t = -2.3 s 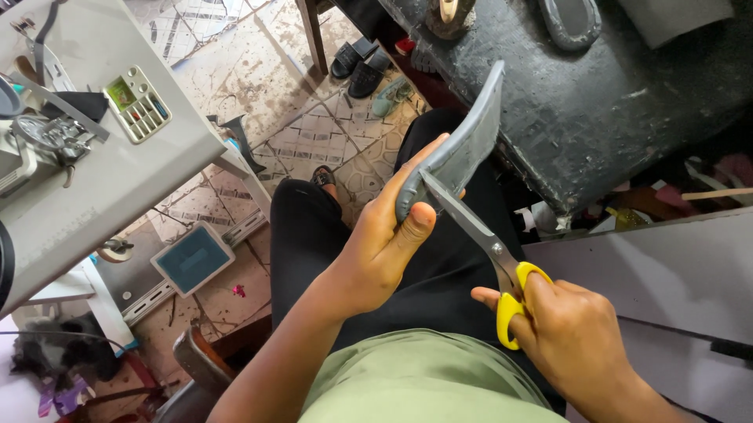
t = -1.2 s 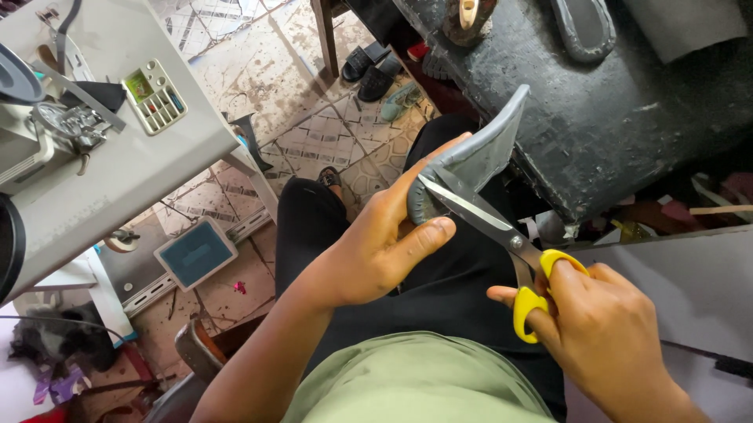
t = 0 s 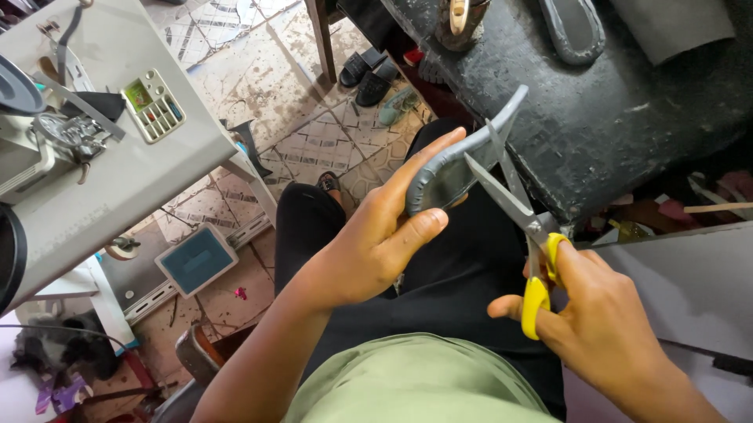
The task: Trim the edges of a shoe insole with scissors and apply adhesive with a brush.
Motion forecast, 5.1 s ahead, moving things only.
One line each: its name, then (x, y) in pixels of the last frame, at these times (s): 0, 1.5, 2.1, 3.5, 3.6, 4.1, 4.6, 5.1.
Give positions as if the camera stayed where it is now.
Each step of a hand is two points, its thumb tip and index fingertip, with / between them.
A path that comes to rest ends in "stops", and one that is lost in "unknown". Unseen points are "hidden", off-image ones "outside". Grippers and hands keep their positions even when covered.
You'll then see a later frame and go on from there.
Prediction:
gray shoe insole: (459, 162) (464, 259) (475, 238) (467, 166) (467, 167) (465, 180) (468, 180) (471, 178)
yellow-handled scissors: (535, 228) (527, 235) (553, 226) (501, 235) (505, 236) (529, 255) stops
left hand: (446, 218)/(460, 135) (446, 180)/(449, 191) (450, 217)/(477, 192) (458, 188)/(467, 157) (459, 192)/(464, 161) (469, 206)/(480, 158) (473, 205)/(480, 155) (476, 200)/(484, 151)
right hand: (508, 301)/(538, 268) (499, 287)/(509, 285) (521, 272)/(537, 267) (502, 306)/(507, 292) (508, 306)/(516, 293) (507, 311)/(553, 312) (528, 320)/(552, 325) (531, 323)/(524, 303)

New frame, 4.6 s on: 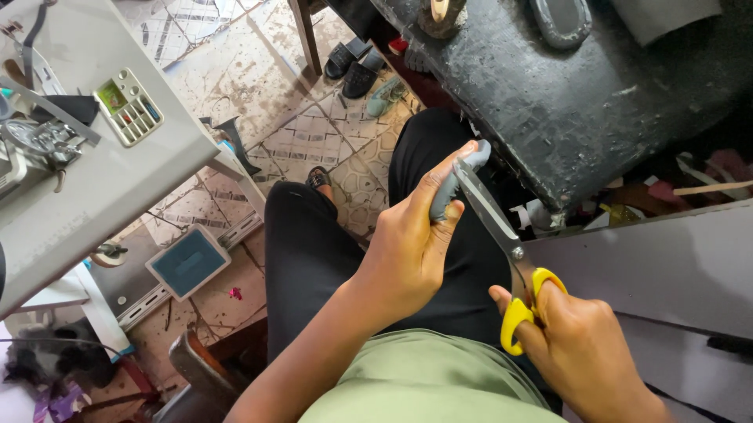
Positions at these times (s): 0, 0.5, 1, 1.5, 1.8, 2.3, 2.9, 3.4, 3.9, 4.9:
gray shoe insole: (454, 177) (457, 175) (455, 188) (449, 181) (450, 181) (458, 175) (459, 249) (456, 253) (456, 222) (424, 173)
yellow-handled scissors: (516, 253) (517, 248) (515, 236) (518, 242) (512, 241) (602, 212) (529, 226) (526, 236) (555, 201) (484, 228)
left hand: (460, 203)/(465, 151) (463, 197)/(469, 146) (459, 203)/(467, 152) (451, 209)/(462, 156) (445, 213)/(462, 154) (452, 195)/(461, 146) (437, 200)/(447, 179) (442, 194)/(446, 201) (427, 208)/(451, 179) (433, 189)/(427, 146)
right hand: (522, 315)/(546, 318) (525, 317)/(518, 297) (518, 304)/(524, 293) (519, 303)/(540, 305) (508, 302)/(542, 310) (518, 272)/(526, 266) (489, 280)/(495, 259) (482, 286)/(490, 270) (517, 255)/(527, 241) (470, 280)/(499, 290)

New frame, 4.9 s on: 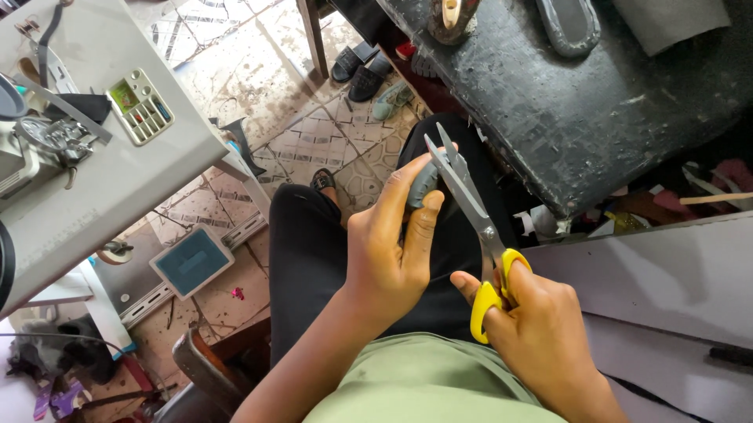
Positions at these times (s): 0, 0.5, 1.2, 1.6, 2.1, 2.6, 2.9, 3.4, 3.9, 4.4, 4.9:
gray shoe insole: (429, 179) (437, 181) (449, 185) (450, 192) (457, 193) stops
yellow-handled scissors: (488, 233) (488, 234) (506, 229) (491, 232) (494, 234) (492, 234) (488, 234) (525, 222) (502, 234) (499, 241) (494, 241)
left hand: (439, 194)/(433, 152) (440, 196)/(438, 156) (441, 181)/(440, 136) (443, 183)/(437, 140) (450, 196)/(446, 132) (452, 197)/(442, 137) (451, 194)/(439, 139) (443, 190)/(441, 133) stops
right hand: (473, 284)/(503, 295) (467, 285)/(513, 304) (486, 284)/(503, 282) (489, 294)/(504, 291) (468, 289)/(506, 290) (458, 285)/(509, 287) (478, 290)/(503, 290) (490, 287)/(508, 282) (485, 288)/(513, 295) (475, 290)/(512, 299) (474, 302)/(510, 309)

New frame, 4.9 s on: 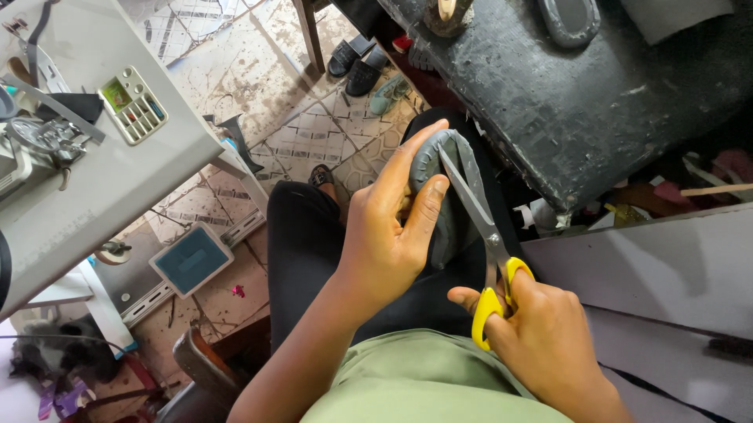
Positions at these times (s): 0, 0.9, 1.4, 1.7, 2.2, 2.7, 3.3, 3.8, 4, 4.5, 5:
yellow-handled scissors: (493, 239) (493, 244) (497, 241) (491, 237) (512, 234) (504, 230) (502, 226) (509, 224) (504, 228) (503, 230) (510, 225)
left hand: (442, 182)/(442, 128) (442, 183)/(440, 127) (445, 187)/(442, 129) (444, 182)/(441, 128) (435, 182)/(433, 131) (447, 190)/(435, 138) (452, 186)/(448, 132) (449, 185)/(448, 128) (449, 187)/(449, 128) (454, 188)/(447, 140) (456, 186)/(457, 133)
right hand: (473, 300)/(509, 306) (484, 303)/(510, 307) (482, 295)/(514, 304) (494, 293)/(500, 289) (494, 287)/(510, 281) (493, 286)/(523, 291) (514, 297)/(501, 287) (491, 279)/(524, 286) (485, 282)/(523, 290) (469, 282)/(520, 282) (511, 282)/(535, 286)

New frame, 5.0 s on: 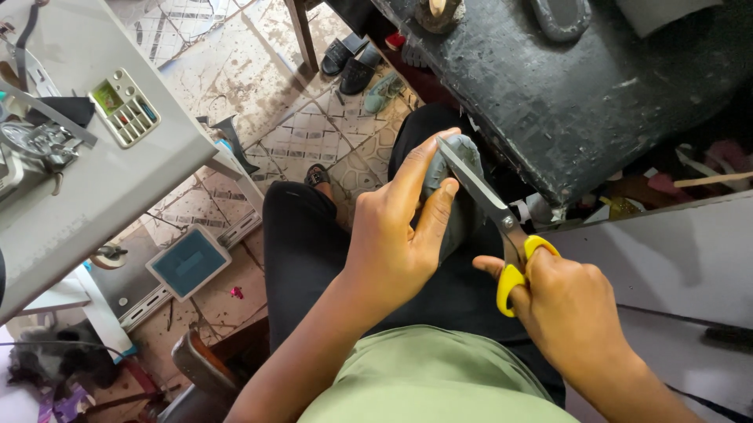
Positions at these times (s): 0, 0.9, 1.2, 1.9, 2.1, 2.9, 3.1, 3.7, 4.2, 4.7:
yellow-handled scissors: (507, 221) (508, 230) (511, 231) (507, 231) (505, 226) (511, 231) (508, 232) (502, 222) (518, 223) (525, 221)
right hand: (510, 278)/(533, 282) (494, 281)/(523, 287) (478, 282)/(531, 290) (496, 281)/(528, 287) (512, 281)/(521, 278) (490, 278)/(530, 288) (503, 286)/(529, 291) (507, 269)/(516, 268) (508, 271)/(530, 274) (537, 292)/(562, 288)

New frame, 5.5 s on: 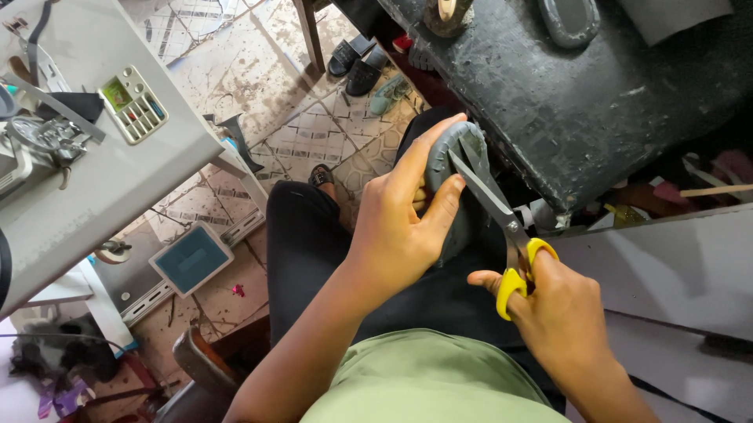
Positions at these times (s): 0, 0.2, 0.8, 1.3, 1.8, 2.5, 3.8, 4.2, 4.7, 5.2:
gray shoe insole: (467, 188) (467, 188) (470, 189) (472, 190) (471, 191) (478, 190) (481, 189) (482, 193) stops
yellow-handled scissors: (513, 226) (512, 227) (504, 230) (514, 228) (514, 228) (522, 228) (537, 223) (543, 217) (554, 222) (554, 206)
left hand: (459, 182)/(459, 116) (462, 183)/(462, 116) (465, 184)/(465, 127) (466, 187)/(467, 124) (465, 187)/(466, 125) (475, 187)/(477, 119) (477, 190)/(480, 127) (477, 184)/(478, 118) (478, 186)/(478, 133) (475, 188)/(474, 137)
right hand: (498, 276)/(525, 276) (486, 273)/(521, 274) (493, 277)/(517, 275) (477, 275)/(520, 272) (489, 280)/(531, 279) (517, 277)/(542, 282) (528, 270)/(571, 278) (549, 280)/(583, 270) (537, 272)/(568, 274) (562, 257)/(600, 251)

